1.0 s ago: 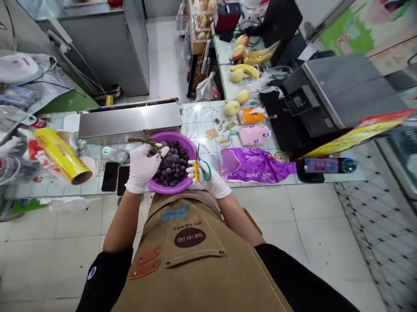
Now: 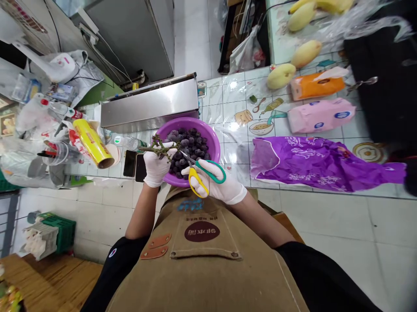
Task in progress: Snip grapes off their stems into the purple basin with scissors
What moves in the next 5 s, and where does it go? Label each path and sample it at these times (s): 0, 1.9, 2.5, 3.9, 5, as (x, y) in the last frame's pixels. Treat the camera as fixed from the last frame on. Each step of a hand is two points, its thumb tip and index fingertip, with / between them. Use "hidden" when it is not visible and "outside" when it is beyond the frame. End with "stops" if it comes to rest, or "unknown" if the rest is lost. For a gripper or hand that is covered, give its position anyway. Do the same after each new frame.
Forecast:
grape bunch on its stem: (164, 149) (156, 153) (157, 161) (147, 155) (150, 158)
green and yellow handled scissors: (197, 168) (189, 174) stops
left hand: (176, 147)/(175, 145) (154, 149)/(158, 155) (165, 158)/(165, 159) (131, 150)/(139, 153) (128, 154)/(138, 158)
right hand: (195, 160)/(182, 170) (182, 166)/(180, 176) (180, 170)/(180, 180) (182, 175)/(181, 182) (180, 183)/(181, 179)

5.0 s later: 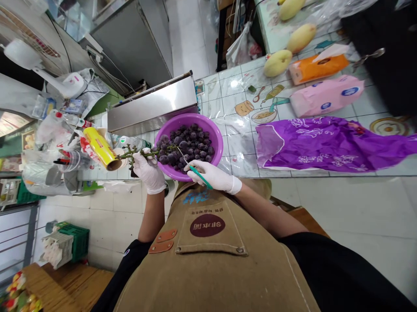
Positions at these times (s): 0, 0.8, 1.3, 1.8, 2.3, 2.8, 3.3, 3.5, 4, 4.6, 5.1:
grape bunch on its stem: (154, 153) (158, 150) (156, 151) (159, 148) (153, 151) (155, 151) (155, 151) (155, 151) (163, 148) (160, 143) (165, 143)
green and yellow handled scissors: (192, 168) (191, 167) (191, 165) (196, 160) (192, 169) (194, 165) (189, 172) (190, 169) (192, 167) (198, 163) (203, 164)
left hand: (133, 149)/(143, 154) (136, 145)/(146, 151) (137, 145)/(149, 150) (148, 140)/(156, 146) (125, 143)/(138, 148) (131, 140)/(143, 147) (134, 143)/(144, 147) (139, 143)/(151, 147) (156, 141)/(164, 146) (137, 130)/(150, 138) (143, 132)/(152, 140)
right hand: (185, 175)/(186, 173) (185, 176)/(190, 172) (186, 173)/(186, 168) (186, 167)/(195, 168) (196, 170)/(186, 179) (186, 173)/(194, 177) (186, 182)/(184, 168) (187, 178)/(185, 168) (192, 174)/(197, 173) (196, 171)/(199, 170) (200, 172)/(203, 168)

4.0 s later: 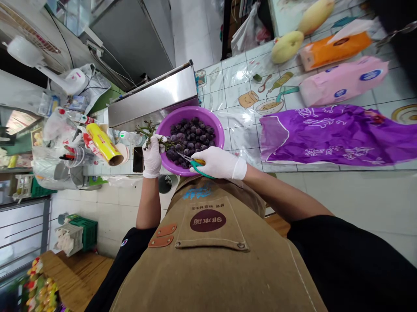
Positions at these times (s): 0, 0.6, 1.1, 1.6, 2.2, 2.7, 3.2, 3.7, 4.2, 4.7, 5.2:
green and yellow handled scissors: (192, 161) (198, 158) (203, 158) (202, 158) (200, 155) (199, 156) (199, 161) stops
left hand: (154, 135)/(163, 140) (136, 125)/(149, 133) (142, 126)/(151, 135) (134, 123)/(146, 132) (134, 125)/(148, 134) (137, 126)/(149, 135) (147, 127)/(157, 135) (137, 128)/(149, 134) (136, 127)/(148, 135) (136, 126)/(150, 134) (128, 126)/(145, 140)
right hand: (192, 168)/(197, 168) (195, 165)/(200, 164) (199, 167)/(203, 162) (203, 165)/(206, 161) (198, 164)/(206, 163) (199, 164)/(204, 163) (199, 166)/(203, 165) (197, 168)/(200, 163) (196, 166)/(199, 164) (196, 167)/(200, 167) (195, 172)/(193, 172)

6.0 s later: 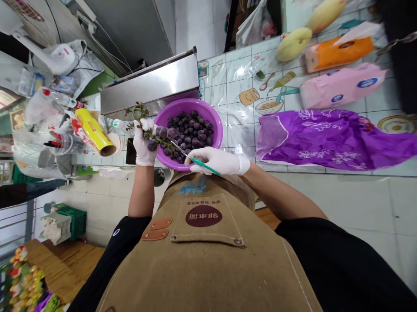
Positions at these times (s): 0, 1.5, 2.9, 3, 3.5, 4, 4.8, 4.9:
grape bunch on its stem: (154, 133) (155, 136) (172, 128) (172, 128) (152, 133) (152, 135) (160, 135) (157, 126)
green and yellow handled scissors: (192, 159) (200, 161) (201, 155) (201, 156) (202, 159) (194, 162) (195, 160) (196, 151)
left hand: (126, 111)/(144, 130) (143, 124)/(155, 138) (175, 133)/(180, 142) (174, 133)/(179, 142) (137, 119)/(148, 135) (145, 130)/(158, 142) (163, 137)/(166, 144) (151, 122)/(161, 135)
right hand: (187, 173)/(188, 168) (199, 173)/(201, 173) (192, 171)/(211, 164) (194, 170)/(211, 164) (197, 174)/(206, 172) (182, 174)/(198, 174) (183, 172)/(199, 174) (184, 164)/(203, 166)

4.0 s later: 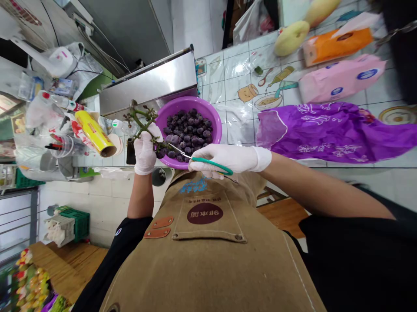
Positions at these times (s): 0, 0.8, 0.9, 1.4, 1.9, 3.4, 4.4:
grape bunch on its stem: (151, 133) (159, 133) (155, 125) (155, 131) (157, 130) (159, 123) (157, 125)
green and yellow handled scissors: (194, 159) (195, 157) (195, 148) (190, 158) (186, 149) (199, 149) (194, 145)
left hand: (144, 129)/(157, 141) (162, 135)/(166, 143) (150, 121)/(160, 134) (134, 116)/(144, 123) (132, 108)/(148, 120) (143, 108)/(154, 119) (135, 111)/(151, 120)
right hand: (182, 171)/(198, 171) (182, 170)/(199, 171) (183, 161)/(203, 163) (181, 171)/(191, 168) (181, 157)/(191, 155) (193, 156)/(202, 155) (188, 154)/(194, 146)

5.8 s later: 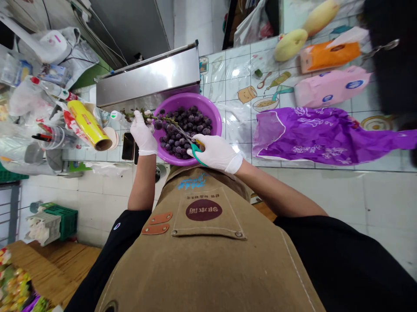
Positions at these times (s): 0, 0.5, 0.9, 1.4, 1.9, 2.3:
green and yellow handled scissors: (193, 144) (189, 143) (193, 143) (188, 154) (195, 158) (182, 152)
left hand: (128, 103)/(146, 113) (132, 107)/(148, 115) (151, 109)/(162, 117) (165, 114)/(168, 121) (150, 116)/(156, 125) (147, 111)/(158, 130)
right hand: (189, 151)/(195, 147) (186, 151)/(192, 147) (191, 147)/(195, 145) (180, 162)/(181, 156) (191, 170)/(185, 168) (173, 162)/(174, 160)

